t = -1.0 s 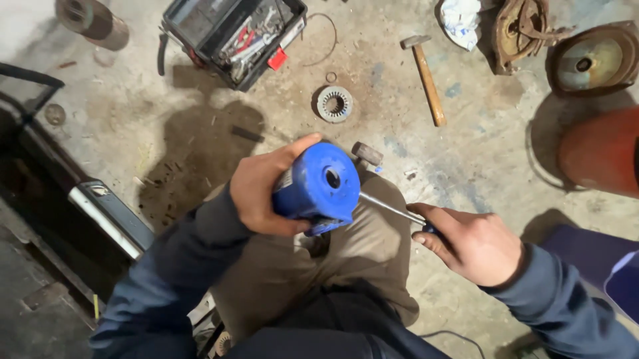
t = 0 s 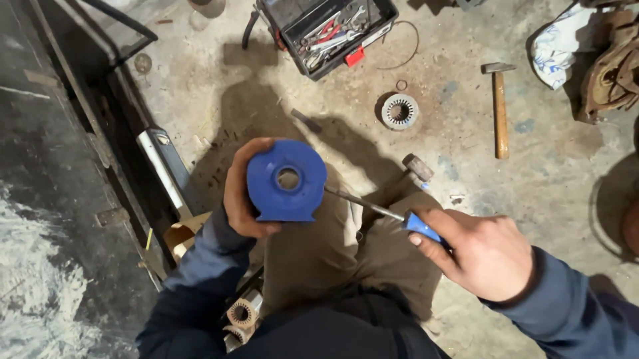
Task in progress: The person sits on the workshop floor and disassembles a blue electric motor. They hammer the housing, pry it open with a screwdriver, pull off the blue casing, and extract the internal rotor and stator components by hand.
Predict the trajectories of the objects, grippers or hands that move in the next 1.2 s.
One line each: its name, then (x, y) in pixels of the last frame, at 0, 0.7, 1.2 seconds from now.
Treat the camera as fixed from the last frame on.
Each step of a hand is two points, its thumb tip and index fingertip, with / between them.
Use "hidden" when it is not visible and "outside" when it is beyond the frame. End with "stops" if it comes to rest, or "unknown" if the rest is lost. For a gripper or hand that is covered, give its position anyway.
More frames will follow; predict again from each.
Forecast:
blue-handled screwdriver: (396, 216) (390, 236) (379, 237)
left hand: (278, 226)/(269, 141) (272, 240)/(296, 142) (275, 176)/(301, 145)
right hand: (414, 244)/(418, 218) (405, 267)/(407, 235) (402, 273)/(395, 232)

